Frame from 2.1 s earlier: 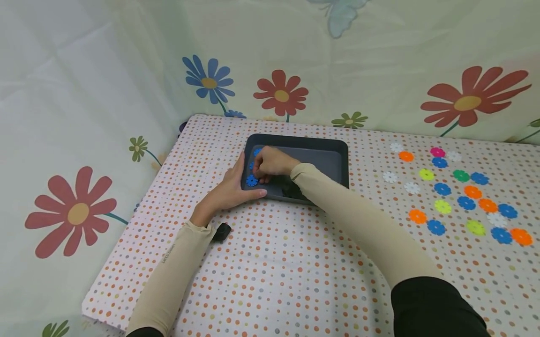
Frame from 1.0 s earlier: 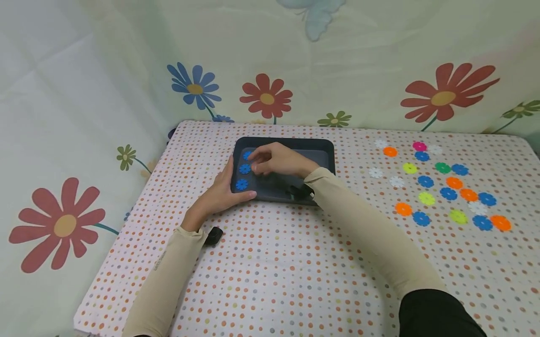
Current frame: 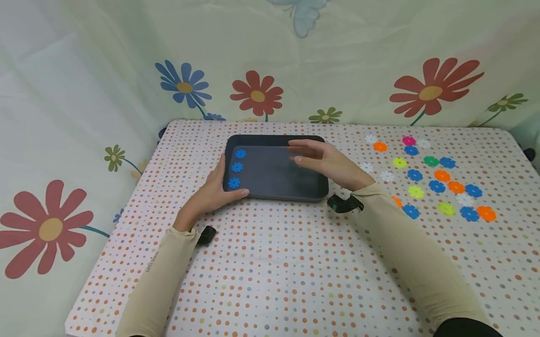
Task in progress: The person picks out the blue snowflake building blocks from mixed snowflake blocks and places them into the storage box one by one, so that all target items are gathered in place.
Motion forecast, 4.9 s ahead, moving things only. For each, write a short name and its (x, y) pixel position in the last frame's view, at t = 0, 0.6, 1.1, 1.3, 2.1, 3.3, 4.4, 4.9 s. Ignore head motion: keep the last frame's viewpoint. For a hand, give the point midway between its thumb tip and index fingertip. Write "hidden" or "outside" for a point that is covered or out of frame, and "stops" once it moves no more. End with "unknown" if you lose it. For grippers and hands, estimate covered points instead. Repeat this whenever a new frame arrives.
blue snowflake block: (411, 212) (411, 212) (411, 212) (411, 212) (411, 212) (413, 211) (371, 186) (357, 175)
right hand: (303, 153) (331, 157) (362, 170) (379, 174) (415, 200) (425, 208) (384, 182) (369, 171)

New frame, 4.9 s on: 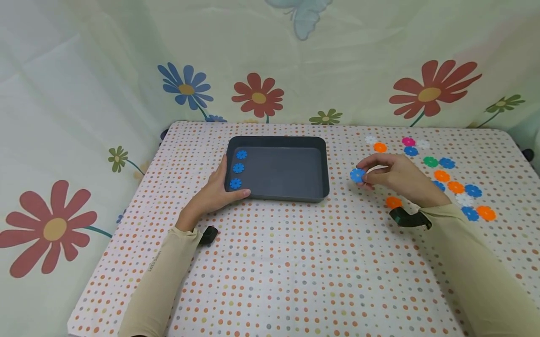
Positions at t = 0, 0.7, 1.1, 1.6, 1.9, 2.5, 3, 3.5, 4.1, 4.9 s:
blue snowflake block: (358, 175) (335, 165) (322, 159) (309, 151) (300, 146) (275, 142) (262, 143) (262, 149) (260, 154) (259, 155)
right hand: (370, 171) (348, 161) (334, 157) (321, 148) (314, 144) (291, 141) (278, 141) (277, 147) (275, 151) (276, 152)

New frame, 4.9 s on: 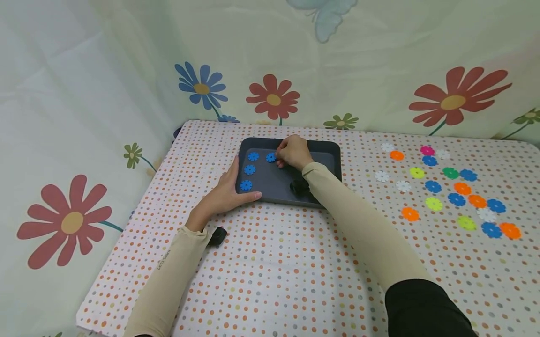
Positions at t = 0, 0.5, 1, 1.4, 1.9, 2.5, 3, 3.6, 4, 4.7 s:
right hand: (288, 155) (291, 149) (307, 138) (328, 134) (363, 134) (399, 141) (422, 149) (441, 169) (447, 185) (444, 187)

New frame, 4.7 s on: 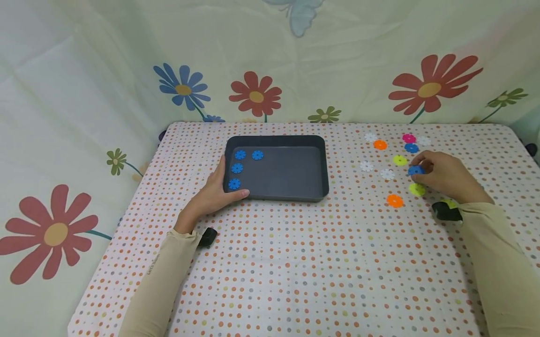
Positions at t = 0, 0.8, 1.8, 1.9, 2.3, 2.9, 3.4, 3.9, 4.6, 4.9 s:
blue snowflake block: (415, 170) (408, 164) (377, 159) (372, 159) (357, 156) (337, 150) (312, 148) (290, 148) (268, 153) (262, 156)
right hand: (426, 172) (419, 161) (386, 156) (383, 156) (369, 153) (349, 149) (326, 146) (305, 146) (281, 150) (274, 153)

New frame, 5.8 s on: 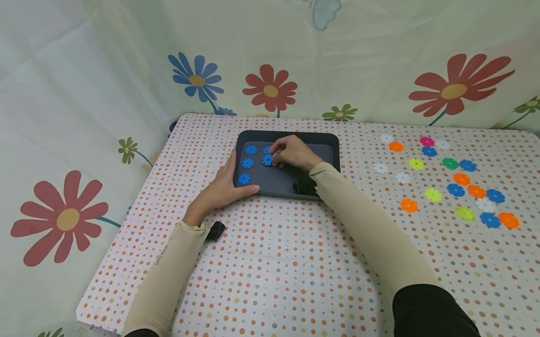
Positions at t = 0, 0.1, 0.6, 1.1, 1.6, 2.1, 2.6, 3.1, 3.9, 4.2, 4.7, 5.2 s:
right hand: (283, 158) (282, 158) (282, 159) (282, 161) (282, 162) (284, 157) (292, 151) (314, 144) (355, 137) (371, 142) (394, 152) (417, 166)

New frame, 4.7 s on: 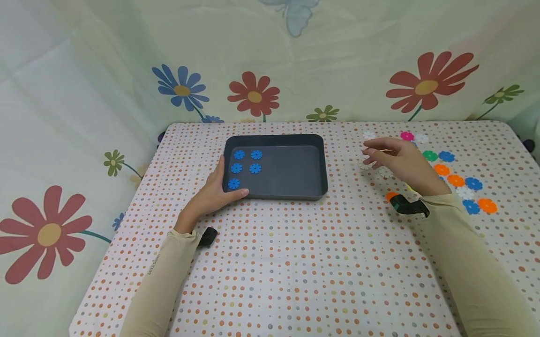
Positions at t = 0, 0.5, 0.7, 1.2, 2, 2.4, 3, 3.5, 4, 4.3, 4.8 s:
blue snowflake block: (471, 206) (471, 206) (471, 206) (471, 206) (471, 206) (470, 206) (472, 206) (473, 205) (470, 206) (460, 198) (431, 185)
right hand: (376, 148) (398, 160) (410, 165) (443, 174) (487, 198) (491, 208) (491, 207) (490, 207) (496, 201) (482, 194) (449, 179)

